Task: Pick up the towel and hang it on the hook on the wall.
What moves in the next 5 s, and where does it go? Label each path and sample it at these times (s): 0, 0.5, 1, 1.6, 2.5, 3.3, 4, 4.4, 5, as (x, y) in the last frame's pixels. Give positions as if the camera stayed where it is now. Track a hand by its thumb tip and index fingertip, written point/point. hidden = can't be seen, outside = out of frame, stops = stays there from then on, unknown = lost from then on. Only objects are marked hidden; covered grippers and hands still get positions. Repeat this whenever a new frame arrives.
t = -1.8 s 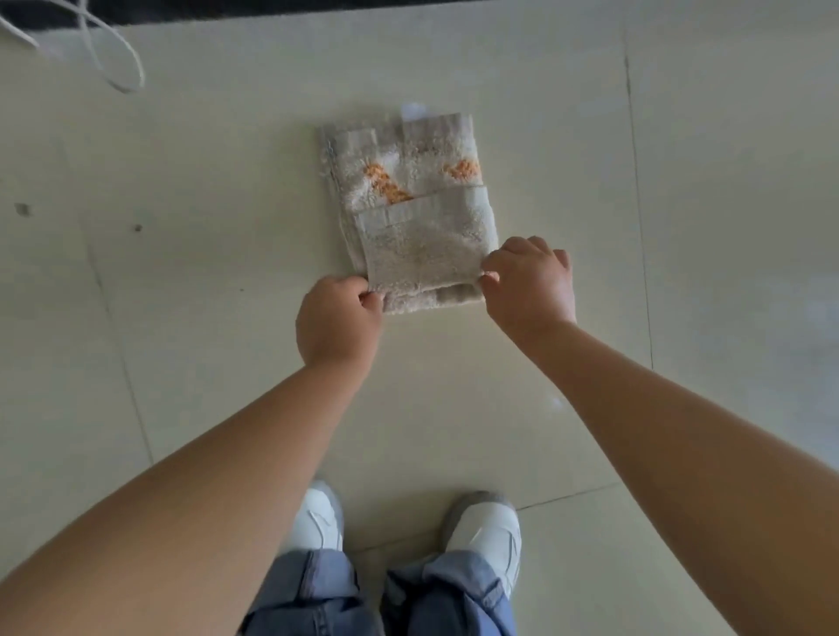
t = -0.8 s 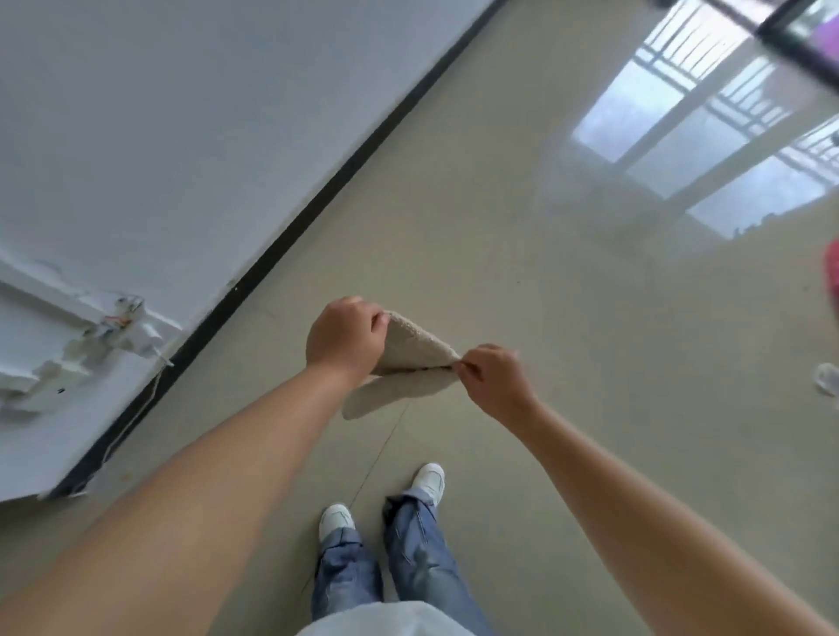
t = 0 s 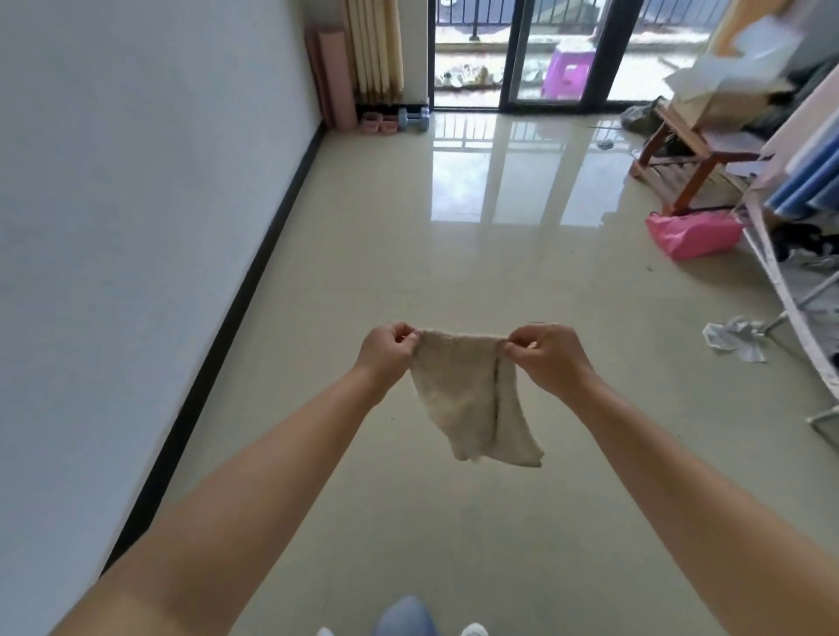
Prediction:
beige towel with orange pattern: (472, 396) (523, 228) (549, 110) (523, 52) outside outside outside outside outside
left hand: (415, 335)/(422, 348) (505, 145)/(511, 149) (541, 109)/(538, 112) (512, 32)/(515, 34) outside outside outside outside outside
right hand: (504, 344)/(497, 357) (560, 147)/(566, 145) (569, 40)/(575, 35) outside outside outside outside outside outside

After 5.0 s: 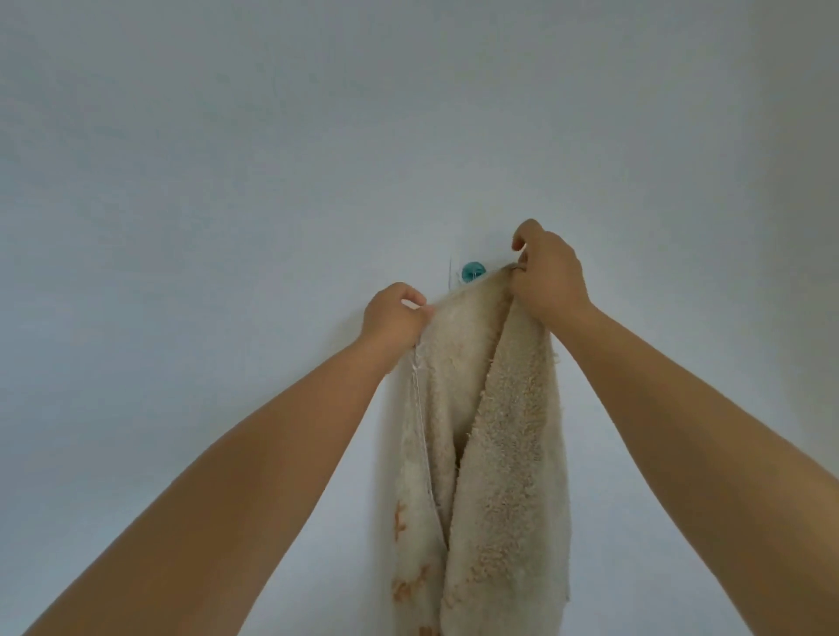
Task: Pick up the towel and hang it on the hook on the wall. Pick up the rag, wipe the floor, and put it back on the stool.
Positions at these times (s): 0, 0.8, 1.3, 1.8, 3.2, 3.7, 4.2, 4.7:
beige towel with orange pattern: (485, 466) (500, 459) (489, 519) hidden hidden hidden hidden hidden
left hand: (431, 305)/(429, 309) (454, 304)/(458, 316) (242, 591)/(235, 548) unknown
right hand: (526, 260)/(516, 244) (514, 343)/(510, 343) (329, 604)/(342, 540) unknown

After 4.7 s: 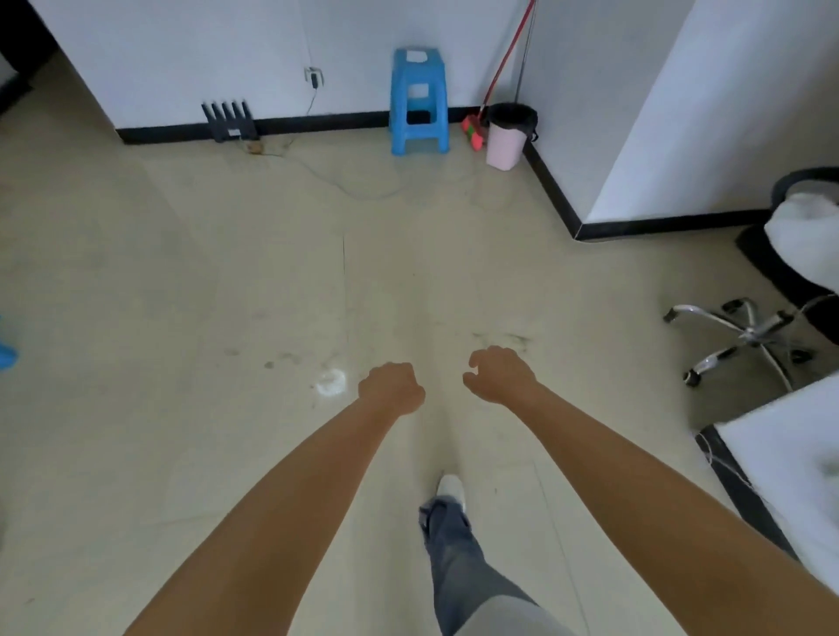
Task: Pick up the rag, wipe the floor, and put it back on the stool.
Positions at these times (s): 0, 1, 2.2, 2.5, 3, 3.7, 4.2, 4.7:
left hand: (408, 384)/(405, 374) (346, 85)/(345, 91) (369, 2)/(369, 9) (386, 10)/(387, 18) (410, 50)/(411, 56) (401, 70)/(406, 65) (407, 49)/(408, 50) (426, 60)/(424, 66)
right hand: (469, 373)/(473, 363) (393, 84)/(399, 90) (395, 14)/(399, 21) (415, 21)/(417, 27) (419, 58)/(422, 58) (421, 72)/(420, 64) (418, 50)/(417, 57) (418, 65)/(418, 72)

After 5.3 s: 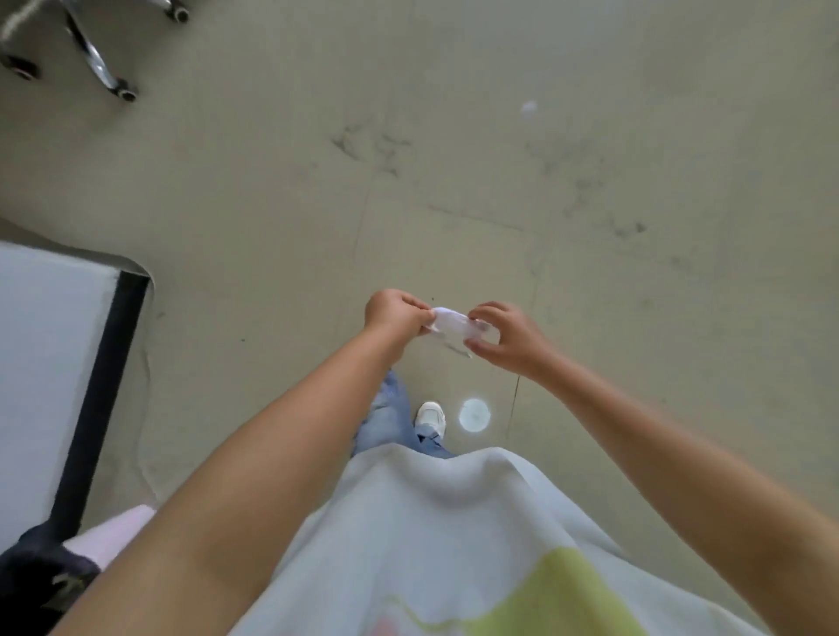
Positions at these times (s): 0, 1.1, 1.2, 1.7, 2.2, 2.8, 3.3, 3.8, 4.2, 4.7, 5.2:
small white folded rag: (455, 329) outside outside outside outside outside outside outside outside outside outside
left hand: (430, 321)/(431, 320) outside outside outside outside outside outside outside outside outside outside
right hand: (467, 341)/(467, 319) outside outside outside outside outside outside outside outside outside outside

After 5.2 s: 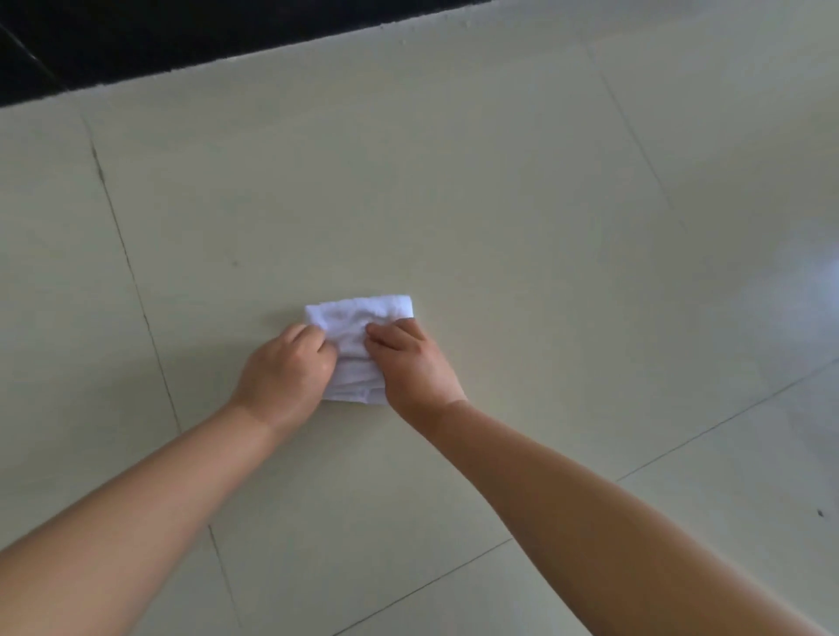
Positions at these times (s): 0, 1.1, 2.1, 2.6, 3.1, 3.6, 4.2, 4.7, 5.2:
small white folded rag: (358, 348) (541, 253) (380, 262) (282, 404) (517, 363) (396, 431) (542, 351) (466, 462) (498, 363)
left hand: (313, 369)/(304, 392) (515, 221)/(507, 220) (328, 246)/(329, 241) (249, 424)/(244, 434) (487, 343)/(480, 350) (355, 437)/(336, 455) (505, 325)/(498, 313) (425, 434)/(420, 413) (461, 367)/(449, 365)
right hand: (389, 385)/(380, 372) (560, 272)/(546, 265) (409, 287)/(390, 270) (317, 422)/(301, 408) (556, 399)/(530, 368) (438, 459)/(413, 436) (560, 359)/(549, 320) (481, 507)/(463, 480) (562, 412)/(536, 394)

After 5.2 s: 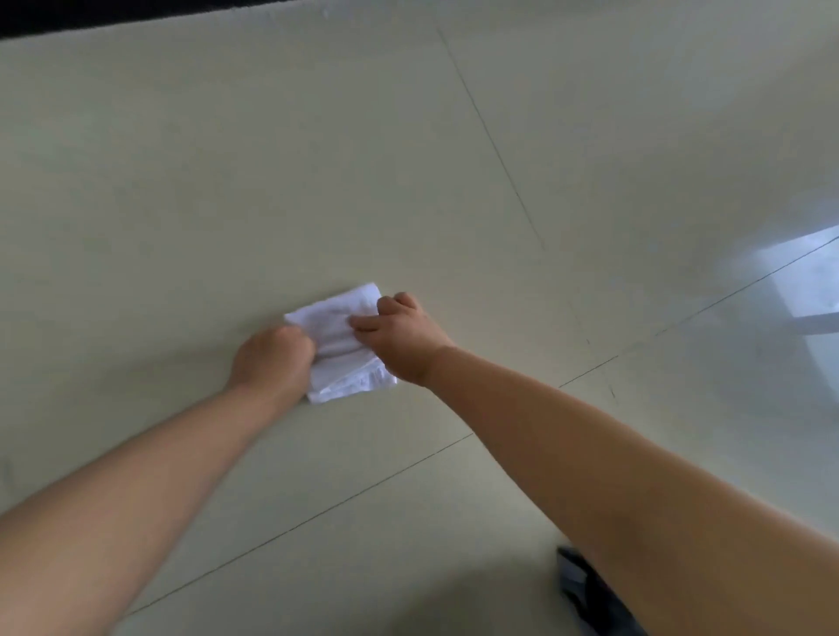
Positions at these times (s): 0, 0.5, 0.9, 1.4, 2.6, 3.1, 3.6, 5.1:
small white folded rag: (340, 342) (568, 295) (558, 285) (521, 195) (459, 97) (364, 99) (469, 207) (465, 277)
left hand: (298, 346)/(296, 345) (538, 295)/(525, 302) (527, 287)/(516, 291) (483, 226)/(484, 221) (424, 79)/(419, 74) (331, 137)/(325, 126) (442, 211)/(428, 232) (430, 250)/(421, 250)
right hand: (402, 388)/(375, 371) (598, 300)/(573, 297) (589, 279)/(564, 284) (542, 212)/(519, 172) (470, 81)/(465, 86) (381, 95)/(365, 63) (507, 243)/(474, 222) (522, 335)/(498, 309)

